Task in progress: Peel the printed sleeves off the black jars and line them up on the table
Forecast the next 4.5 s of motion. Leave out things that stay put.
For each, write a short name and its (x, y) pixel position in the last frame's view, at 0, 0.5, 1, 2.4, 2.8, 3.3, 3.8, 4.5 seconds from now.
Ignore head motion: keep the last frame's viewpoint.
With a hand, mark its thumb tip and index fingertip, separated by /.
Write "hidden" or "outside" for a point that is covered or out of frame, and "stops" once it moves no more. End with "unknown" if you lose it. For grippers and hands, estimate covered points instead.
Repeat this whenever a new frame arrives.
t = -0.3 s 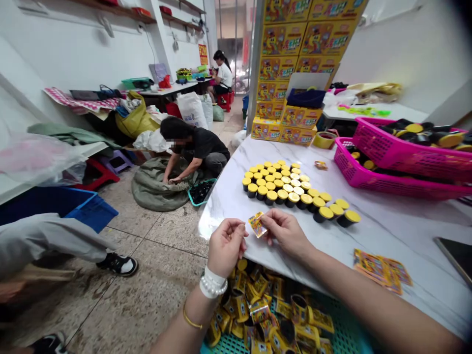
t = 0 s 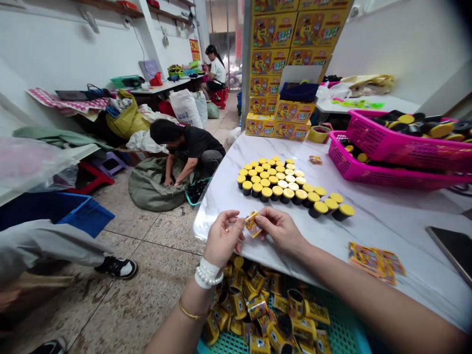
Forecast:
yellow printed sleeve: (252, 224) (254, 224) (247, 226) (234, 209) (251, 204) (252, 208) (257, 208) (255, 211)
black jar with yellow lid: (266, 195) (266, 195) (266, 195) (259, 206) (265, 201) (264, 208) (263, 208) (259, 210)
left hand: (247, 218)/(240, 214) (249, 229)/(249, 230) (250, 227)/(250, 228) (234, 208)/(231, 209) (251, 205)/(246, 206) (249, 206)/(247, 209) (246, 209)/(243, 206) (255, 207)/(254, 211)
right hand: (254, 217)/(257, 225) (258, 213)/(262, 226) (251, 229)/(255, 239) (263, 210)/(261, 201) (271, 200)/(266, 195) (266, 212)/(265, 202) (266, 214)/(266, 201) (263, 216)/(258, 205)

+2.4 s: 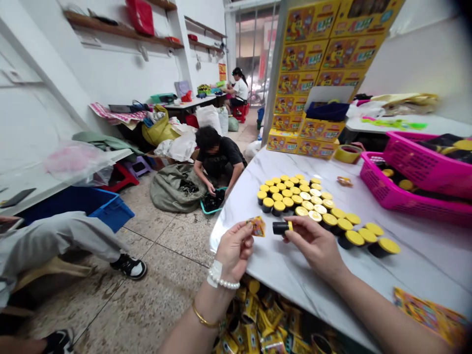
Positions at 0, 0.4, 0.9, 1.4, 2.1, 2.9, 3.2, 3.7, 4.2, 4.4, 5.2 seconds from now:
yellow printed sleeve: (257, 227) (274, 224) (275, 229) (281, 229) (279, 232) (277, 234) (271, 236) (274, 233) (275, 241) (276, 241) (297, 325)
black jar with yellow lid: (282, 227) (290, 223) (289, 230) (288, 230) (284, 232) (280, 235) (275, 237) (278, 234) (279, 242) (279, 242) (301, 326)
left hand: (258, 227)/(252, 227) (276, 226)/(268, 226) (273, 227)/(269, 229) (270, 230)/(265, 225) (280, 229)/(277, 233) (276, 233)/(274, 230) (277, 243)/(279, 233) (281, 242)/(273, 215) (279, 238)/(276, 235) (277, 226)/(274, 233) (284, 315)/(274, 296)
right hand: (288, 233)/(285, 222) (298, 224)/(291, 217) (292, 235)/(290, 225) (292, 238)/(291, 224) (287, 240)/(283, 227) (285, 243)/(285, 231) (280, 242)/(281, 238) (283, 239)/(285, 235) (283, 236)/(282, 241) (284, 247)/(276, 234) (376, 323)/(363, 302)

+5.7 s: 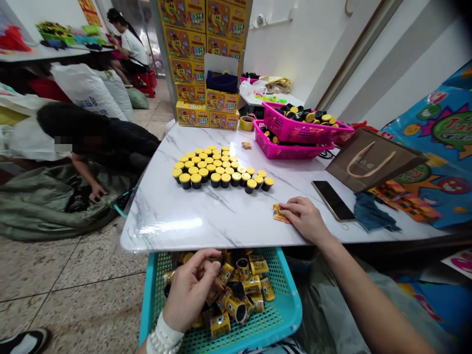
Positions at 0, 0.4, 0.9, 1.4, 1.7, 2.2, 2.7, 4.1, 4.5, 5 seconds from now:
yellow printed sleeve: (280, 212) (263, 208) (196, 211) (202, 203) (196, 205) (198, 204) (198, 204) (194, 217) stops
left hand: (220, 260)/(221, 256) (222, 246)/(222, 241) (198, 206)/(198, 209) (189, 212)/(194, 215) (195, 214)/(197, 210) (190, 211)/(194, 213) (188, 211)/(191, 214) (188, 214)/(193, 220) (192, 210)/(192, 214) (185, 220)/(193, 221)
right hand: (282, 208)/(279, 207) (267, 210)/(264, 206) (198, 205)/(199, 207) (202, 193)/(207, 211) (201, 197)/(208, 212) (202, 197)/(212, 214) (203, 197)/(214, 215) (198, 211)/(201, 225) (201, 207)/(211, 221) (199, 203)/(208, 216)

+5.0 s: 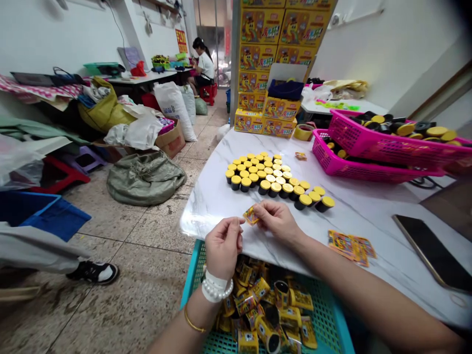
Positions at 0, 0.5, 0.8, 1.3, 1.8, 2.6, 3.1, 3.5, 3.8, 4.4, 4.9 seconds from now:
yellow printed sleeve: (251, 215) (252, 214) (251, 217) (249, 227) (239, 205) (243, 204) (243, 204) (245, 206) (242, 205) (244, 209) (253, 206)
black jar with yellow lid: (265, 187) (265, 187) (265, 187) (265, 187) (262, 196) (256, 201) (257, 202) stops
left hand: (238, 219)/(243, 221) (239, 218)/(245, 219) (238, 221)/(244, 220) (248, 225)/(247, 226) (239, 205)/(237, 204) (243, 201)/(243, 201) (242, 202)/(243, 202) (245, 203)/(247, 205) (243, 203)/(243, 206) (246, 207)/(242, 196) (251, 203)/(253, 199)
right hand: (254, 206)/(258, 221) (255, 207)/(257, 219) (254, 209)/(255, 219) (257, 207)/(256, 202) (263, 196)/(258, 191) (261, 199)/(265, 198) (261, 199)/(266, 200) (260, 206)/(267, 200) (258, 211)/(259, 198) (260, 215)/(260, 198) (257, 213)/(254, 197)

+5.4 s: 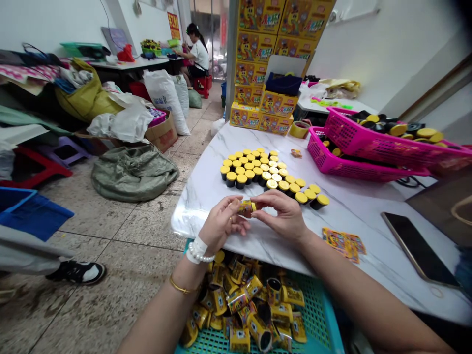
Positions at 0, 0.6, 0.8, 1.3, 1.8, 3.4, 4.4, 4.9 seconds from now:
yellow printed sleeve: (246, 207) (241, 211) (247, 215) (251, 250) (255, 278) hidden hidden hidden
black jar with yellow lid: (249, 207) (246, 211) (249, 215) (252, 251) (254, 277) hidden hidden hidden
yellow printed sleeve: hidden hidden hidden hidden (344, 237) (259, 228) (253, 239) (234, 237)
left hand: (245, 201)/(248, 201) (252, 207)/(249, 205) (246, 201)/(246, 204) (252, 232)/(254, 249) (267, 283)/(259, 279) unknown
right hand: (253, 213)/(250, 200) (253, 209)/(250, 199) (253, 217)/(247, 207) (260, 255)/(258, 247) (317, 263)/(312, 246) (267, 221)/(260, 232) (259, 238)/(257, 249) (270, 193)/(271, 187)

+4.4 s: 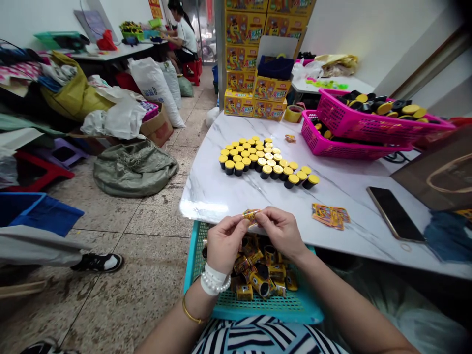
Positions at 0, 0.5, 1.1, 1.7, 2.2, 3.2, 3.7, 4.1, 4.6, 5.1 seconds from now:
yellow printed sleeve: (251, 215) (235, 215) (234, 202) (234, 192) (240, 192) (244, 196) (242, 198) (250, 189) (248, 196) (245, 193)
black jar with yellow lid: (266, 172) (267, 170) (265, 181) (258, 186) (256, 193) (256, 196) (252, 199) (253, 191) (251, 198) (245, 196)
left hand: (247, 220)/(247, 219) (232, 213)/(229, 218) (233, 203)/(231, 204) (235, 194)/(231, 194) (240, 191)/(239, 191) (244, 195)/(242, 201) (250, 199)/(249, 196) (250, 186)/(250, 187) (254, 201)/(257, 192) (251, 195)/(251, 191)
right hand: (256, 215)/(255, 224) (265, 177)/(265, 172) (264, 180)/(262, 176) (258, 192)/(251, 175) (258, 197)/(250, 185) (255, 204)/(255, 192) (255, 206)/(250, 192) (257, 197)/(254, 184) (254, 199)/(252, 194) (252, 199)/(251, 192)

